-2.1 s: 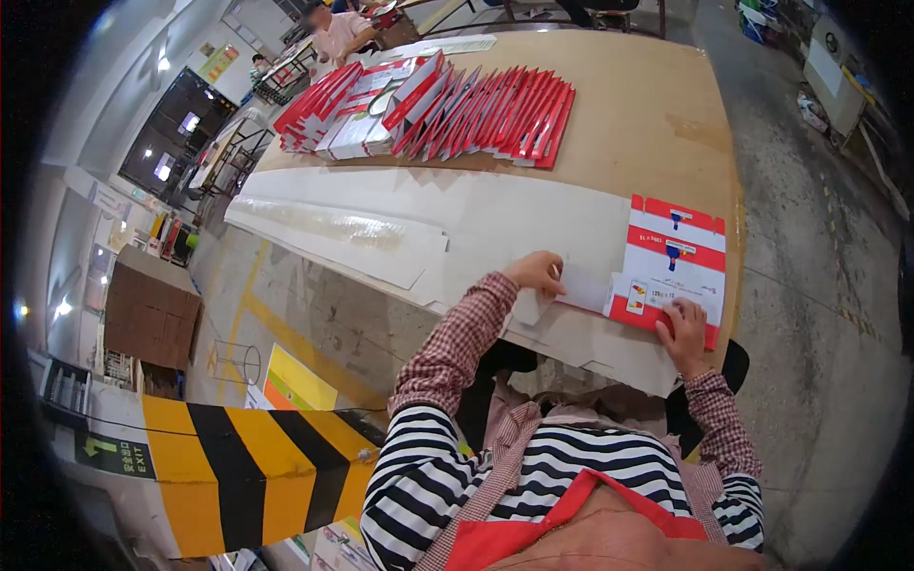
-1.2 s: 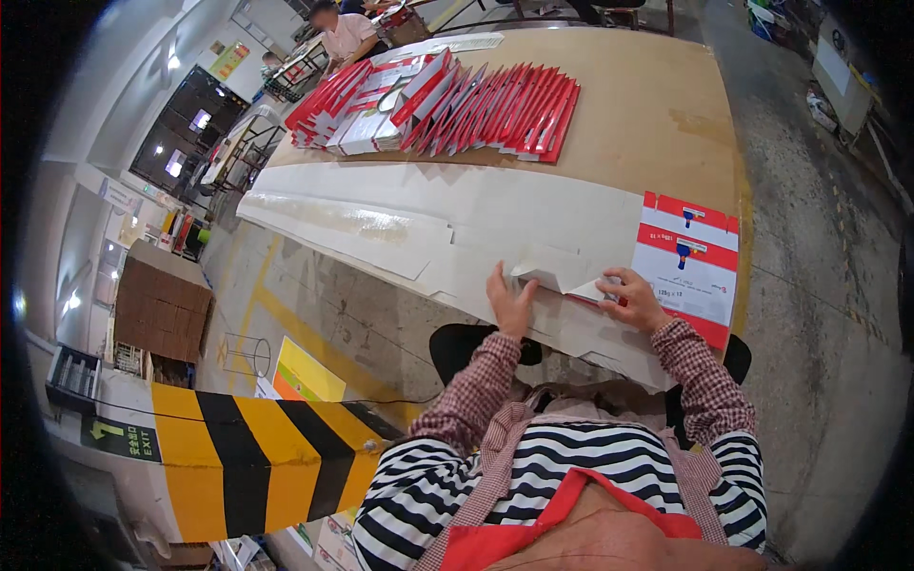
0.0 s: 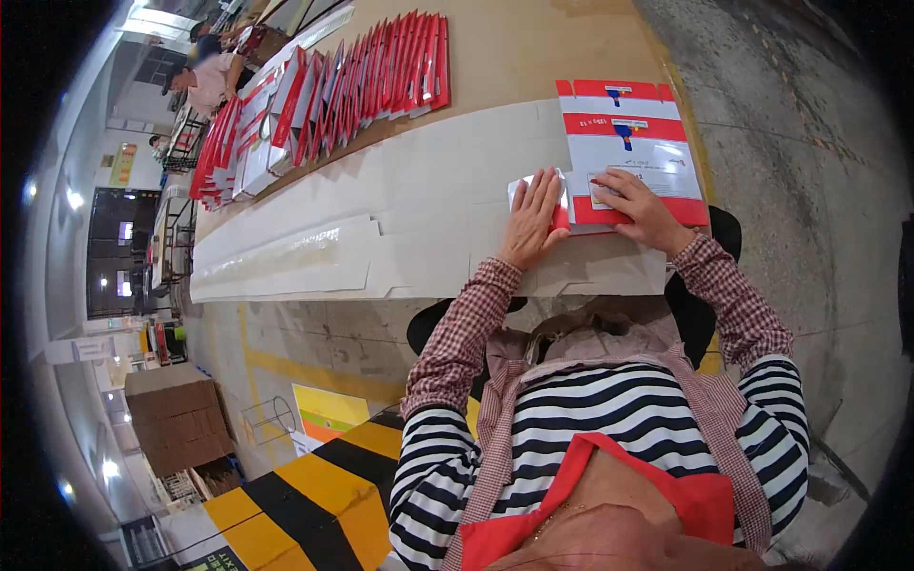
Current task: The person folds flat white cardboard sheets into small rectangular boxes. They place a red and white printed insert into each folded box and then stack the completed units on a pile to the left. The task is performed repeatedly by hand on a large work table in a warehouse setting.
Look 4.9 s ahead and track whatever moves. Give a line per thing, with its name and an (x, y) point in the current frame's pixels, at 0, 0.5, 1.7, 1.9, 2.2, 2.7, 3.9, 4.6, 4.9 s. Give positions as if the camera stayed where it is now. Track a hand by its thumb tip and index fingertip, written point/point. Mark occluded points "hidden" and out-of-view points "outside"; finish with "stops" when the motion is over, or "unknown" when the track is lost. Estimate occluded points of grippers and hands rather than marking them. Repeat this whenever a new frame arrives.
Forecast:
red and white cardboard box blank: (623, 163) (621, 171) (521, 47) (459, 56) (452, 61) (452, 61) hidden hidden hidden
red and white cardboard box blank: hidden hidden (513, 188) (513, 188) (513, 188) (555, 201) (585, 186) (580, 178) (614, 153)
left hand: (576, 233)/(555, 175) (576, 220)/(567, 185) (527, 196)/(495, 171) (534, 196)/(499, 168) (522, 201)/(491, 176) (549, 188)/(538, 168) (605, 264)/(615, 226) (661, 275)/(659, 219) (651, 271)/(642, 217)
right hand: (618, 229)/(597, 193) (603, 248)/(595, 213) (575, 31)/(565, 20) (481, 39)/(486, 34) (507, 110)/(492, 83) (677, 282)/(659, 254) (674, 239)/(665, 210) (724, 222)/(740, 196) (665, 208)/(641, 175)

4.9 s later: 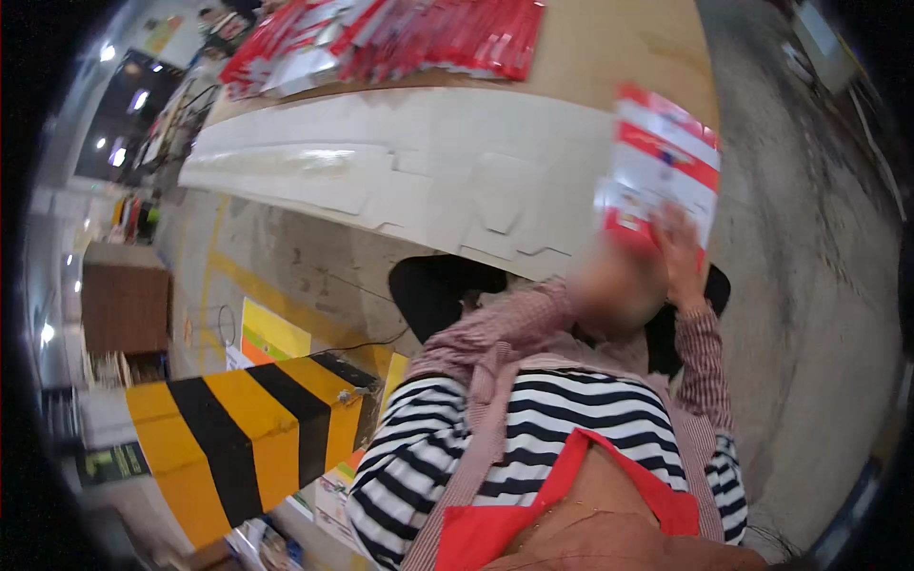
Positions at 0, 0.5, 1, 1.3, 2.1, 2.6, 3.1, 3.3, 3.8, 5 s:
red and white cardboard box blank: (650, 183) (664, 210) (642, 200) (644, 197) (640, 205) (636, 202) (648, 199) (650, 198) (653, 199) (629, 80)
left hand: (637, 301)/(647, 250) (568, 249)/(572, 230) (524, 219)/(518, 206) (506, 247)/(525, 221) (484, 255)/(506, 223) (480, 202)/(448, 186) (557, 228)/(552, 188) (574, 251)/(575, 184) unknown
right hand: (670, 251)/(661, 213) (668, 248)/(677, 208) (609, 240)/(613, 210) (570, 242)/(565, 214) (570, 239)/(563, 216) (569, 242)/(564, 216) (578, 252)/(568, 221) (610, 251)/(602, 209) (602, 255)/(611, 211) (686, 115)/(684, 84)

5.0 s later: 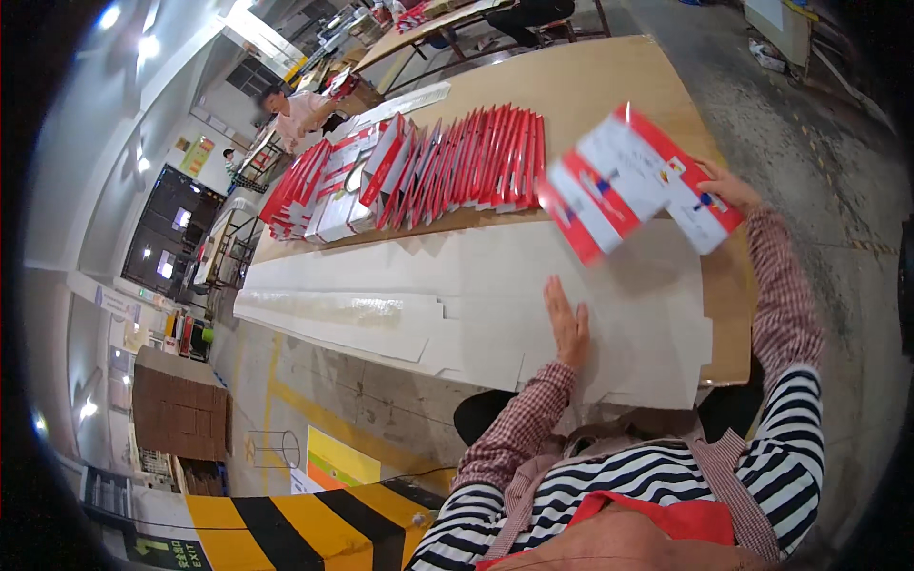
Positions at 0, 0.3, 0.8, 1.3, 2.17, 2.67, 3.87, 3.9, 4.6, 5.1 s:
red and white cardboard box blank: (631, 180) (581, 160) (543, 166) (543, 166) (543, 166) (543, 166) hidden hidden hidden hidden
red and white cardboard box blank: (600, 314) (600, 314) (600, 314) (597, 316) (674, 307) (680, 309) (650, 282) (649, 281) (653, 281) (644, 279)
left hand: (582, 305)/(554, 279) (598, 306)/(571, 279) (573, 309)/(561, 289) (557, 350)/(564, 331) (688, 364)/(691, 338) (650, 361)/(653, 337) (595, 368)/(598, 329) (594, 368)/(598, 333) (565, 329)/(558, 314) (521, 357)/(530, 327)
right hand: (689, 192)/(679, 159) (654, 150)/(647, 131) (591, 235)/(585, 208) (703, 376)/(690, 358) (727, 354)/(734, 316) unknown

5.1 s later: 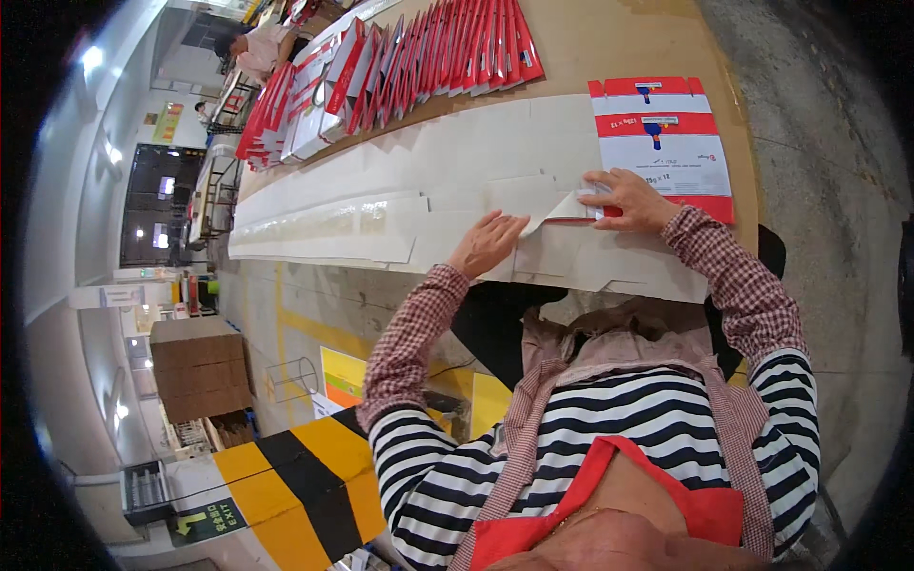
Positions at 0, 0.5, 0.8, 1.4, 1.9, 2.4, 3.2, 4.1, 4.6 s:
red and white cardboard box blank: (643, 160) (647, 162) (658, 153) (658, 152) (656, 151) (653, 75) (549, 23) (538, 34) (538, 34)
red and white cardboard box blank: hidden hidden hidden hidden hidden (589, 184) (589, 184) (661, 186) (671, 176)
left hand: (511, 241)/(518, 208) (502, 205)/(496, 205) (582, 207)/(566, 171) (608, 216)/(594, 165) (598, 192)/(601, 161) (611, 160)/(599, 127) (570, 168)/(546, 147) (632, 245)/(648, 220) (690, 223)/(677, 220)
right hand: (597, 227)/(585, 200) (597, 230)/(583, 201) (612, 238)/(596, 206) (627, 228)/(622, 186) (721, 192)/(721, 179) (646, 148)/(660, 125) (559, 31)/(563, 19) (760, 261)/(755, 252) (757, 214)/(763, 198)

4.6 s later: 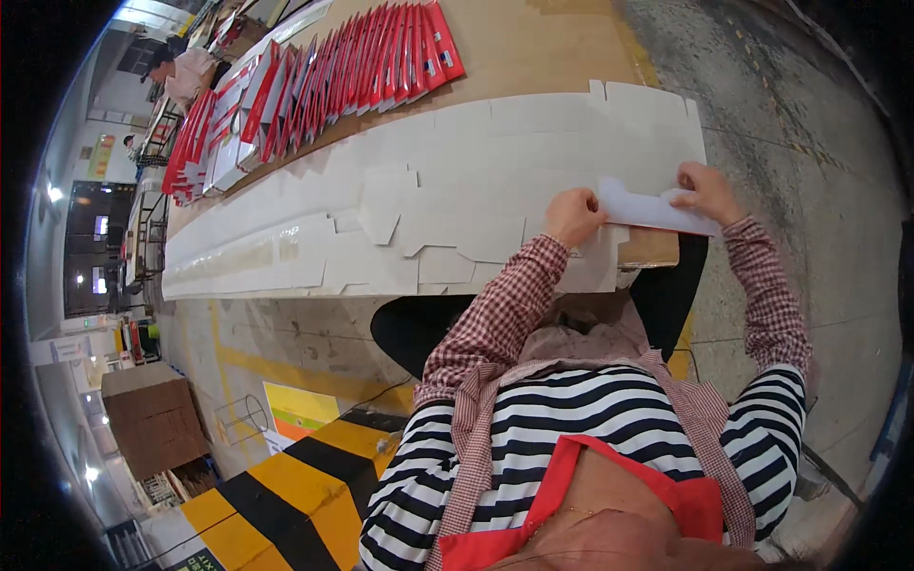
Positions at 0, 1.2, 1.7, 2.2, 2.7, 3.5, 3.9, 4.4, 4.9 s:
red and white cardboard box blank: (586, 171) (587, 174) (597, 146) (578, 155) (577, 153) (577, 161) (579, 161) (589, 155) (590, 155)
left hand: (605, 215)/(592, 214) (615, 256)/(617, 210) (633, 266)/(632, 216) (517, 261)/(520, 228) (496, 188)/(486, 180) (442, 234)/(440, 204) (429, 211)/(420, 210) (531, 232)/(514, 168) (527, 221)/(510, 166)
right hand: (676, 198)/(681, 181) (652, 234)/(661, 190) (620, 181)/(617, 145) (607, 204)/(582, 164) (594, 214)/(587, 183) (520, 230)/(508, 207) (521, 231)/(509, 206) (575, 227)/(546, 192) (581, 225)/(564, 176)

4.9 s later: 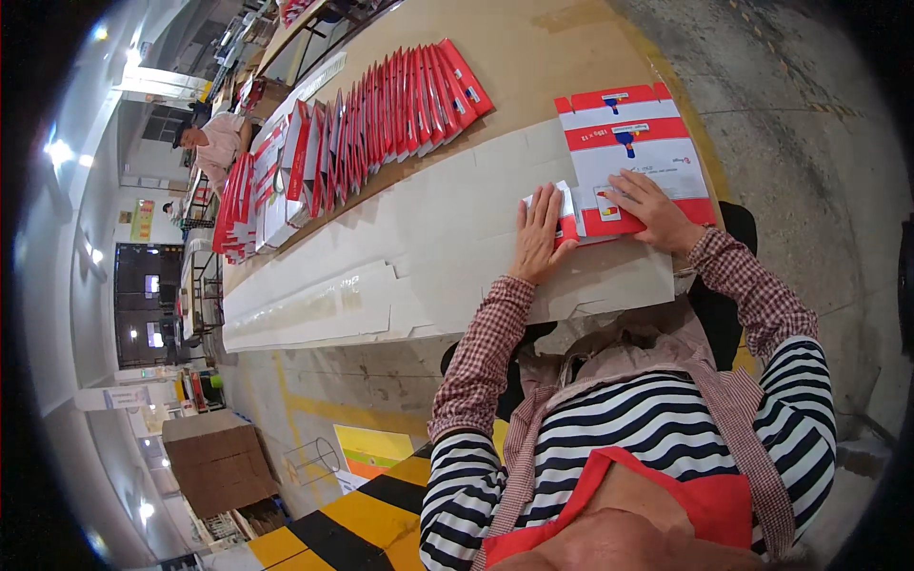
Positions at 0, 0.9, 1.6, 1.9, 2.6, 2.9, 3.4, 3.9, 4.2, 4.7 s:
red and white cardboard box blank: (628, 166) (630, 164) (556, 49) (554, 68) (487, 70) stops
red and white cardboard box blank: hidden hidden (545, 223) (545, 223) (545, 223) (579, 207) (626, 206) (643, 184) (644, 186) (658, 190)
left hand: (581, 242)/(555, 190) (588, 230)/(574, 192) (553, 192)/(516, 165) (532, 211)/(498, 194) (571, 194)/(546, 177) (577, 194)/(574, 173) (664, 272)/(667, 243) (675, 246)/(674, 210) (658, 271)/(665, 227) (634, 227)/(628, 217)
right hand: (633, 237)/(609, 192) (621, 250)/(611, 205) (632, 113)/(628, 76) (613, 45)/(596, 30) (682, 302)/(640, 250) (703, 273)/(681, 250) (757, 254)/(747, 238) (702, 237)/(696, 196) (713, 237)/(702, 213) (710, 239)/(701, 208)

